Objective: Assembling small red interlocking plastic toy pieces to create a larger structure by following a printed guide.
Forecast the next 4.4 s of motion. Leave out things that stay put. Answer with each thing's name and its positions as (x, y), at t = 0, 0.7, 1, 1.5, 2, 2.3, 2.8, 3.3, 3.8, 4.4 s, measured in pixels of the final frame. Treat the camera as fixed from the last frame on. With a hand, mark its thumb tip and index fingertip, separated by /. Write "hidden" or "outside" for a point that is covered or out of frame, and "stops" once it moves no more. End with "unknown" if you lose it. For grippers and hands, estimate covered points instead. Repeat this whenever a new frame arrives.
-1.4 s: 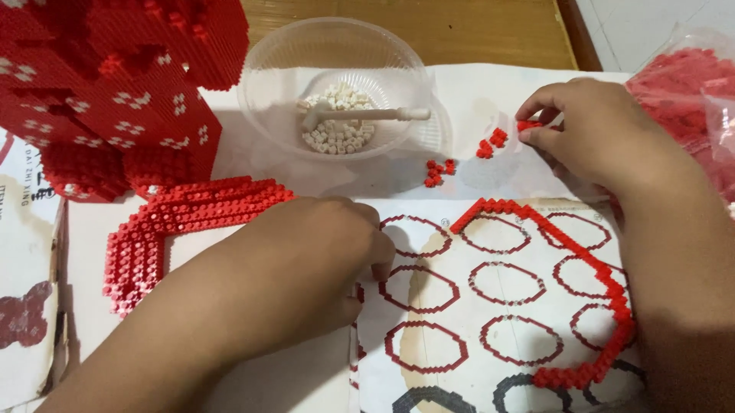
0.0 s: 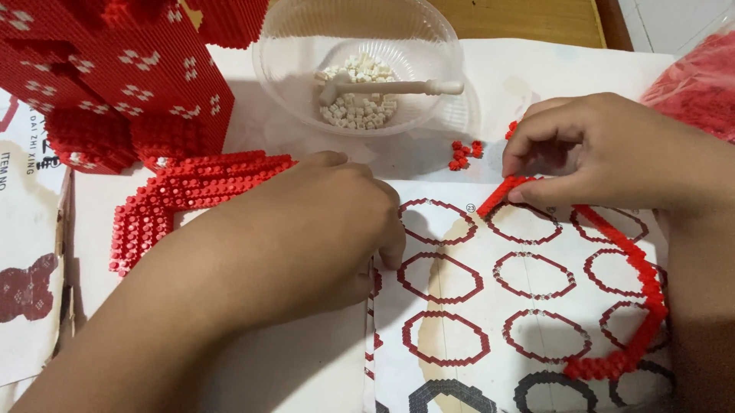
long curved red brick strip: (637, 258) (650, 270) (650, 270) (650, 270) (650, 270) (650, 270) (650, 270) (615, 264) (567, 265) (575, 257)
tiny red brick: (477, 149) (477, 149) (477, 149) (479, 154) (492, 179) (486, 183) (484, 172) (472, 154) (464, 136) (481, 149)
left hand: (355, 272)/(364, 272) (375, 263)/(360, 280) (394, 230)/(377, 237) (404, 226)/(382, 227) (486, 174)/(497, 196) (483, 183)/(488, 196) (481, 178)/(492, 186) (465, 157)/(477, 162) (458, 148)/(465, 137) (478, 164)/(486, 146)
right hand: (514, 197)/(514, 188) (515, 164)/(512, 146) (492, 149)/(474, 126) (494, 156)/(472, 150) (475, 174)/(489, 175) (470, 173)/(485, 180) (480, 236)/(486, 173) (504, 191)/(492, 174) (503, 180)/(515, 136) (500, 178)/(516, 139)

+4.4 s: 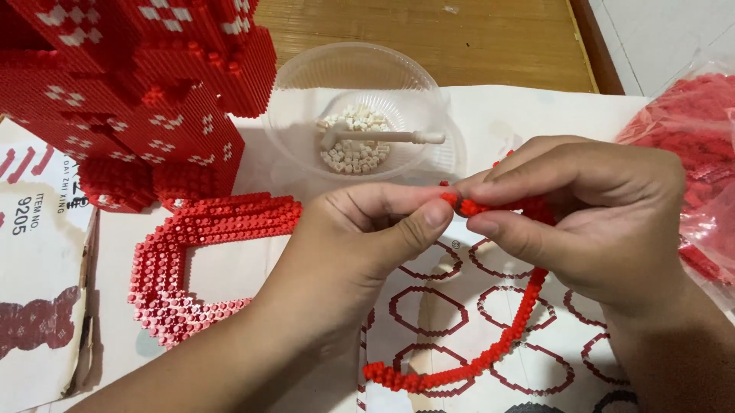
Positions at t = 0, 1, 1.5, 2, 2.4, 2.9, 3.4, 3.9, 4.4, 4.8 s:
long curved red brick strip: (532, 293) (529, 297) (531, 299) (534, 300) (528, 291) (527, 286) (533, 296) (524, 304) (559, 308) (628, 276)
left hand: (445, 212)/(455, 195) (448, 212)/(461, 194) (448, 209)/(465, 194) (446, 208)/(461, 201) (436, 193)/(455, 191) (425, 189)/(440, 195) (441, 202)/(438, 221) (435, 202)/(435, 223) (430, 197)/(443, 220) (404, 286)/(404, 309)
right hand: (469, 222)/(480, 189) (460, 219)/(478, 193) (457, 215)/(475, 192) (452, 213)/(466, 191) (454, 208)/(464, 185) (452, 210)/(460, 183) (453, 220)/(462, 204) (450, 226)/(452, 201) (482, 239)/(462, 219) (493, 244)/(477, 217)

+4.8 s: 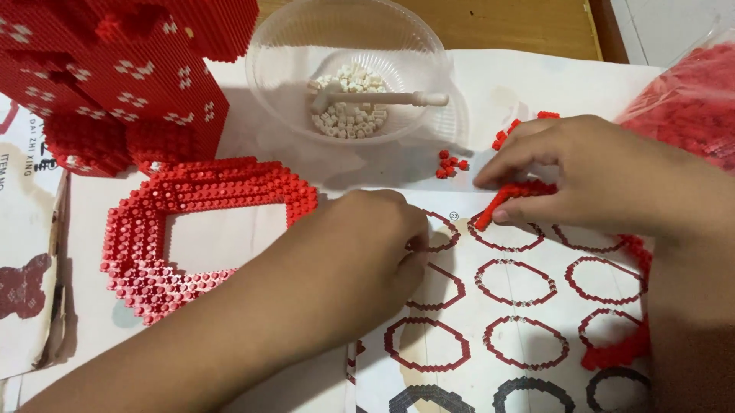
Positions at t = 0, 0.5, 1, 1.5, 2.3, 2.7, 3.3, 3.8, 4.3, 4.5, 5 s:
long curved red brick strip: (637, 250) (627, 259) (614, 255) (600, 271) (606, 276) (606, 275) (604, 274) (613, 275) (602, 264) (602, 260) (609, 274)
left hand: (402, 259)/(401, 282) (363, 243)/(399, 236) (351, 255)/(392, 237) (358, 255)/(394, 234) (357, 254)/(356, 262) (353, 264)/(350, 261) (340, 262)/(347, 258) (351, 240)/(326, 242) (390, 360)/(405, 332) (386, 348)/(410, 299) (394, 298)/(384, 374)
right hand: (496, 217)/(479, 189) (526, 193)/(531, 194) (533, 184)/(539, 184) (501, 193)/(514, 189) (477, 228)/(473, 224) (483, 216)/(482, 221) (479, 224)/(477, 226) (480, 230)/(478, 216) (476, 228)/(471, 213) (479, 226)/(475, 212) (471, 198)/(470, 181)

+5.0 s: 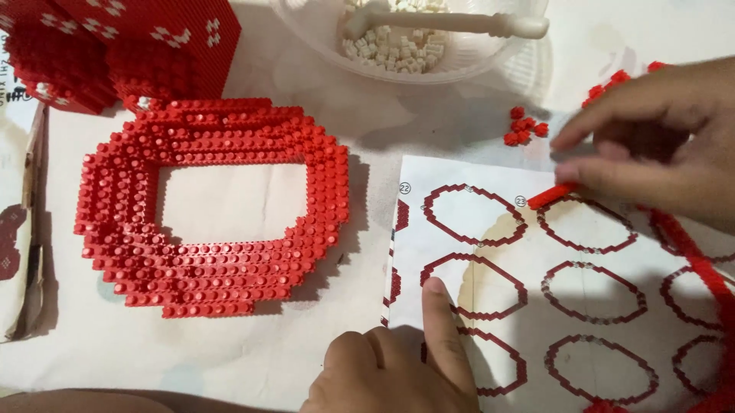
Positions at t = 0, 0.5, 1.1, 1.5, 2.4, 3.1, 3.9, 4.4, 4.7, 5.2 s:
long curved red brick strip: (703, 266) (703, 266) (703, 266) (703, 279) (658, 277) (651, 282) (652, 282) (643, 293) (639, 291) (634, 290)
tiny red brick: (541, 130) (544, 128) (626, 188) (616, 176) (594, 150) (614, 166) (608, 160) (612, 161) (605, 151) (600, 142)
left hand: (433, 286)/(412, 372) (443, 339)/(429, 278) (640, 174)/(643, 221) (629, 148)/(603, 151) (604, 157)/(583, 164) (607, 172)/(602, 174) (607, 168)/(604, 167) (601, 167)/(597, 175) (593, 161)/(594, 173) (576, 137)/(572, 165)
right hand: (551, 171)/(553, 147) (565, 143)/(555, 123) (613, 184)/(645, 184) (601, 210)/(578, 153) (665, 179)/(683, 127) (660, 184)/(690, 133) (662, 181)/(687, 138) (643, 185)/(667, 150) (639, 178)/(664, 150) (628, 170)/(641, 153)

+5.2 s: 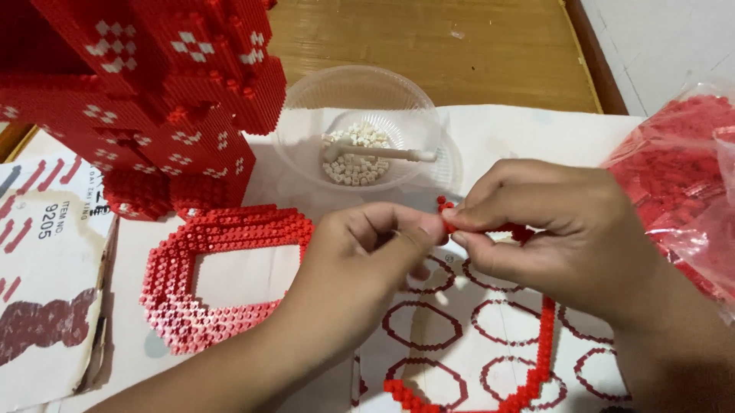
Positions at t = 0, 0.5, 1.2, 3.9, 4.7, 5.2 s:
long curved red brick strip: (547, 324) (522, 305) (590, 303) (579, 292) (555, 306) (547, 304)
tiny red brick: (448, 223) (434, 211) (463, 250) hidden hidden hidden
left hand: (436, 221)/(445, 235) (422, 206)/(426, 214) (385, 279)/(370, 290) (444, 229)/(452, 272) (423, 214)/(446, 223) (433, 225)/(454, 231)
right hand: (454, 236)/(454, 228) (467, 236)/(459, 225) (494, 247)/(496, 251) (502, 254)/(482, 193) (468, 241)/(445, 211) (463, 229)/(444, 216)

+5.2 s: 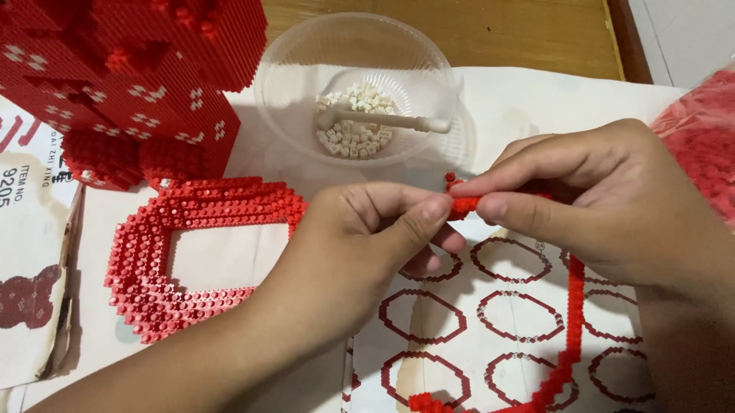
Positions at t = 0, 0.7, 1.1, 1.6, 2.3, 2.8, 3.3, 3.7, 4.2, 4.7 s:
long curved red brick strip: (575, 304) (565, 314) (573, 323) (572, 323) (569, 326) (576, 327) (577, 324) (576, 327) (564, 331) (563, 331)
small red brick piece: (456, 208) (443, 202) (445, 202) (446, 202) (445, 205) (447, 207) (450, 210) (447, 208) (443, 205) (440, 205)
left hand: (445, 206)/(468, 212) (450, 208)/(471, 210) (452, 209)/(473, 219) (452, 209)/(473, 212) (452, 211)/(470, 214) (453, 213)/(477, 220) (458, 218)/(476, 230) (455, 217)/(475, 224) (449, 212)/(469, 219) (448, 211)/(470, 221)
right hand: (479, 211)/(458, 194) (480, 197)/(474, 192) (479, 199)/(473, 200) (482, 198)/(480, 200) (476, 204)/(475, 205) (482, 208)/(477, 206) (489, 206)/(480, 205) (483, 205)/(475, 208) (474, 205)/(475, 204) (471, 209)/(472, 203)

